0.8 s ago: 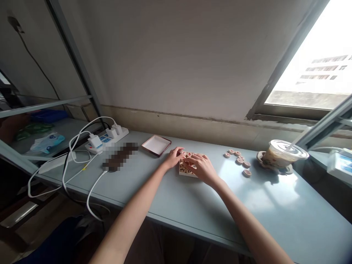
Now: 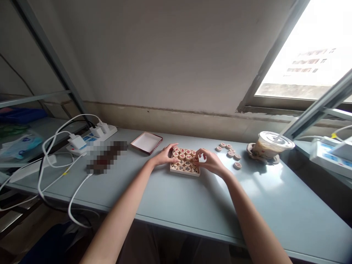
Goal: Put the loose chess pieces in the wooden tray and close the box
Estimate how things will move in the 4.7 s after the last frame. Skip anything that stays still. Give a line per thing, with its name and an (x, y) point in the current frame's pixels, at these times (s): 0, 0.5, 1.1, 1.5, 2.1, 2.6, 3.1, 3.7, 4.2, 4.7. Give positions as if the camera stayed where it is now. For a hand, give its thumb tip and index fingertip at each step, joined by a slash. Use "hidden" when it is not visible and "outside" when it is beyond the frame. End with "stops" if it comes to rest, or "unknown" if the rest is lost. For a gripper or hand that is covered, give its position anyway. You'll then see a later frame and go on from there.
round wooden chess piece: (230, 154) (230, 154) (219, 153) (213, 153) (181, 160) (175, 160) hidden hidden hidden hidden
round wooden chess piece: (218, 149) (218, 149) (218, 149) (218, 149) (218, 149) (218, 149) (213, 152) (193, 162) hidden hidden
round wooden chess piece: (223, 145) (223, 145) (223, 145) (223, 145) (223, 145) (223, 145) (223, 145) (223, 145) (219, 149) (216, 153)
left hand: (179, 162)/(178, 144) (179, 162)/(178, 145) (174, 155)/(164, 160) (176, 166)/(168, 169) (178, 163)/(167, 166) (177, 159)/(175, 158) (177, 159)/(175, 158) (177, 158)/(175, 158) (175, 155)/(164, 157) (174, 172)/(168, 177)
right hand: (196, 161)/(198, 158) (194, 159)/(194, 159) (219, 155)/(219, 150) (208, 153)/(207, 152) (181, 163)/(180, 161) (212, 150)/(216, 143) (213, 150)/(211, 150) (189, 166)/(188, 161) (209, 149)/(209, 142) (217, 156)/(211, 152)

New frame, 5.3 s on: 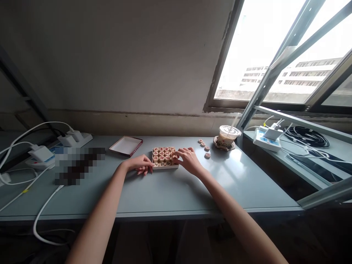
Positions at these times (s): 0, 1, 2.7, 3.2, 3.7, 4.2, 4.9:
round wooden chess piece: (200, 142) (200, 142) (200, 142) (193, 146) (185, 150) (163, 153) (159, 156)
left hand: (156, 167)/(151, 174) (155, 166)/(150, 172) (156, 159)/(153, 165) (156, 158)/(153, 164) (156, 159)/(153, 165) (156, 156)/(153, 164) (160, 156)/(154, 164)

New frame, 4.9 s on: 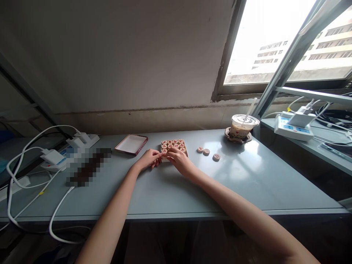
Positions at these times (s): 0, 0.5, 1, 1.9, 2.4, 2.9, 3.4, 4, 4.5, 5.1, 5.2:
round wooden chess piece: (200, 150) (188, 150) (176, 151) (171, 155) stops
round wooden chess piece: (206, 152) (206, 152) (206, 152) (207, 153) (207, 154) (181, 152) (177, 154) stops
round wooden chess piece: (216, 157) (216, 157) (216, 157) (216, 157) (216, 157) (216, 157) (216, 157) (218, 159) (200, 150) (184, 154) (184, 153)
right hand: (167, 156)/(162, 158) (194, 147)/(193, 145) (172, 155)/(173, 153) (185, 149)/(186, 145) (205, 156)/(204, 150) (179, 154)/(177, 153) (178, 155)/(175, 154) (208, 159)/(215, 154) (197, 152)/(197, 151) (184, 156)/(182, 155) (184, 155)/(183, 155)

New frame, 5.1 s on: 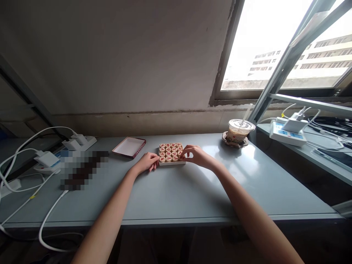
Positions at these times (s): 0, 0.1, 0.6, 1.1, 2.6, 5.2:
red patterned box lid: (129, 147) (129, 147) (127, 146) (179, 138) (169, 149) hidden
left hand: (160, 158)/(157, 165) (160, 158)/(158, 165) (143, 151)/(142, 147) (173, 160)/(175, 150) (164, 150)/(163, 142) (172, 141)/(178, 139)
right hand: (181, 159)/(180, 158) (181, 158)/(181, 158) (183, 155)/(184, 156) (184, 144)/(177, 143) (182, 151)/(184, 146) unknown

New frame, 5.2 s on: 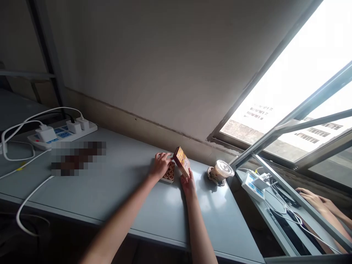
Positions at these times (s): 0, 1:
left hand: (168, 160)/(174, 160) (157, 165)/(160, 157)

